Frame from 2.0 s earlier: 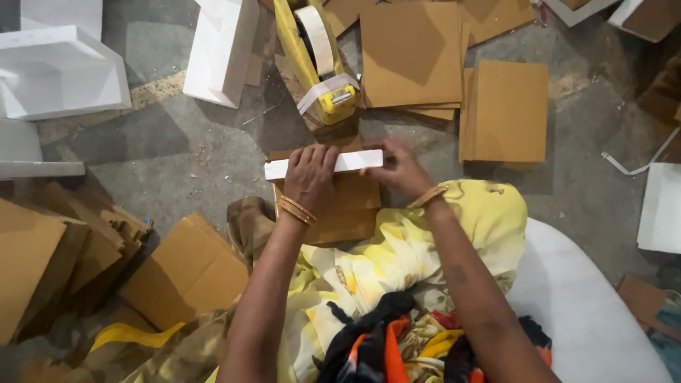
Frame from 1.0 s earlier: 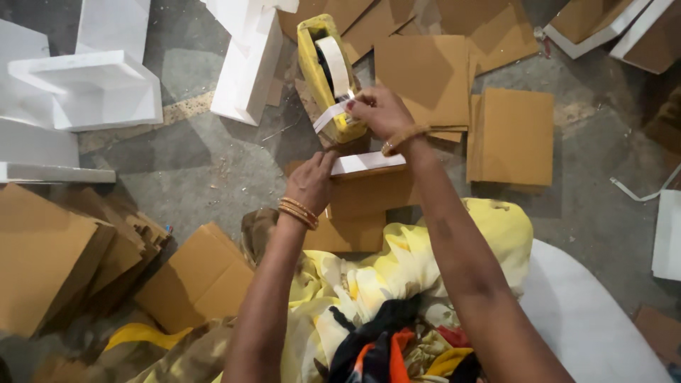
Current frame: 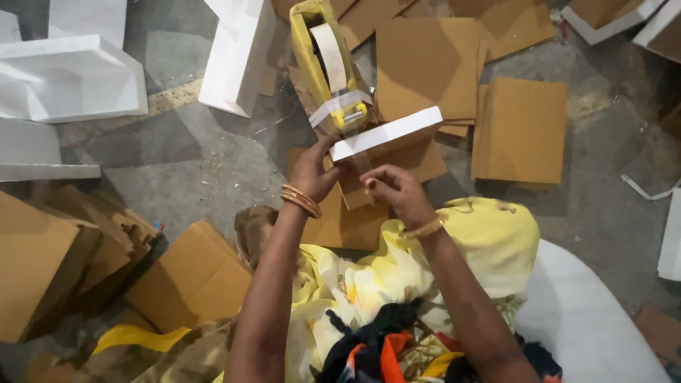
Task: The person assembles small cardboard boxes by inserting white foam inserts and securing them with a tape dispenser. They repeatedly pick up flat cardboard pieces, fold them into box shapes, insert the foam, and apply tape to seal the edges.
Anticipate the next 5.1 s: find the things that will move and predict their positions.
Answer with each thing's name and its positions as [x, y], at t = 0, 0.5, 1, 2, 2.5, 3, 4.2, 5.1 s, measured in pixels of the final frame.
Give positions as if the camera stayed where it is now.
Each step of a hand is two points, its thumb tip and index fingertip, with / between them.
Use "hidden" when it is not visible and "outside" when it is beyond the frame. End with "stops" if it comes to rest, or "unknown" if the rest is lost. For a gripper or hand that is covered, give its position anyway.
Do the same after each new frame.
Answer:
white foam corner piece with cardboard facing: [388, 152] [389, 158] [390, 157] [395, 196] [397, 197] [393, 196] [396, 147] [327, 179]
left hand: [338, 165]/[335, 135] [343, 170]/[341, 141] [359, 167]/[343, 145] [351, 202]/[349, 175] [355, 203]/[350, 180] [357, 198]/[349, 177] [342, 178]/[343, 145] [319, 167]/[319, 153]
right hand: [368, 180]/[363, 176] [361, 176]/[357, 173] [359, 180]/[361, 172] [356, 171]/[365, 123] [368, 176]/[364, 159] [380, 197]/[379, 165] [394, 182]/[398, 169] [361, 136]/[360, 136]

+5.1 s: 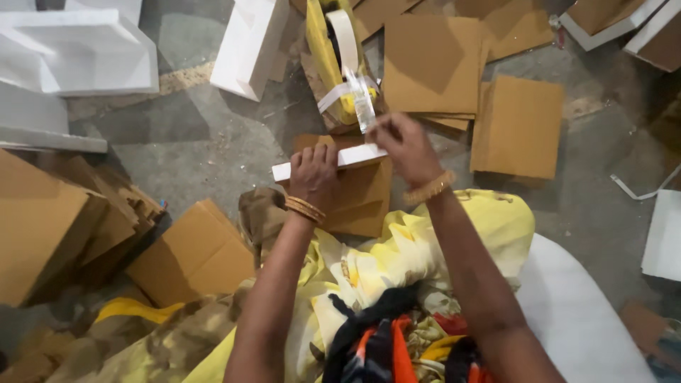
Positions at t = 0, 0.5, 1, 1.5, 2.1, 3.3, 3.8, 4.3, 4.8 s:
white foam corner piece with cardboard facing: [338, 176] [340, 175] [343, 178] [340, 176] [359, 194] [380, 183] [379, 180] [400, 150] [403, 150]
left hand: [332, 163]/[332, 149] [335, 169]/[333, 149] [331, 166]/[334, 151] [332, 167]/[335, 150] [356, 178]/[363, 167] [328, 178]/[336, 159] [333, 174]/[341, 153] [355, 161]/[352, 133] [364, 161]/[352, 134]
right hand: [374, 134]/[374, 134] [375, 163]/[381, 160] [382, 162]/[390, 116] [359, 131]/[368, 78] [394, 169]/[400, 149] [445, 143]/[435, 129] [370, 142]/[369, 143] [367, 168]/[364, 164] [389, 157]/[394, 146]

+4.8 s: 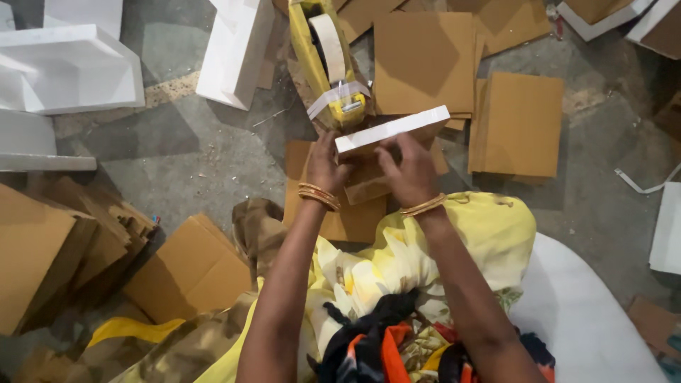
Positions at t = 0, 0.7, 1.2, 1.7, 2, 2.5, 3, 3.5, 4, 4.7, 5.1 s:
white foam corner piece with cardboard facing: [392, 147] [399, 172] [394, 169] [397, 193] [397, 194] [389, 190] [390, 182] [380, 179] hidden hidden hidden
white L-shaped foam corner piece: [235, 53] [235, 53] [235, 53] [235, 53] [235, 53] [235, 53] [235, 53] [235, 53] [235, 53] [166, 107] [453, 145]
left hand: [353, 160]/[339, 133] [355, 176]/[356, 152] [342, 176]/[339, 144] [348, 194]/[342, 176] [348, 197]/[342, 177] [356, 196]/[340, 147] [347, 185]/[349, 152] [327, 192]/[322, 163] [317, 183]/[302, 161] [304, 169]/[283, 159] [298, 173]/[294, 168]
right hand: [377, 156]/[382, 144] [369, 154]/[381, 103] [351, 139]/[358, 77] [354, 170]/[353, 151] [367, 161]/[373, 153] [394, 191]/[386, 166] [394, 187]/[387, 162] [409, 167]/[401, 144] [155, 162]/[90, 124] [249, 163]/[245, 133] [475, 187]/[512, 173]

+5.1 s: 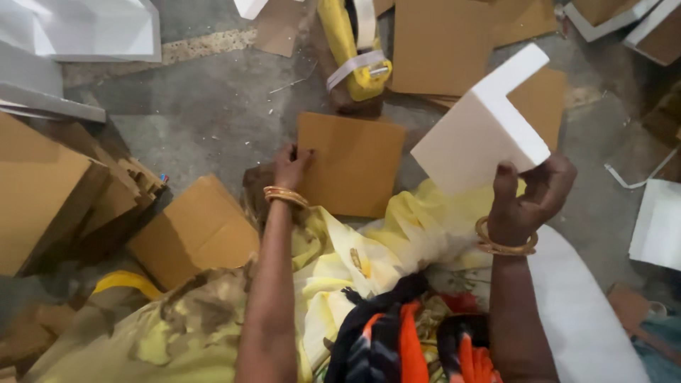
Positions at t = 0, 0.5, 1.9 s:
white L-shaped foam corner piece: [484, 126] [400, 159] [371, 161]
flat brown cardboard sheet: [348, 165] [348, 160] [376, 134]
left hand: [311, 148]/[306, 143] [351, 124]/[352, 108] [317, 136]/[306, 117]
right hand: [506, 166]/[540, 156] [389, 224]/[400, 211] [397, 155]/[407, 133]

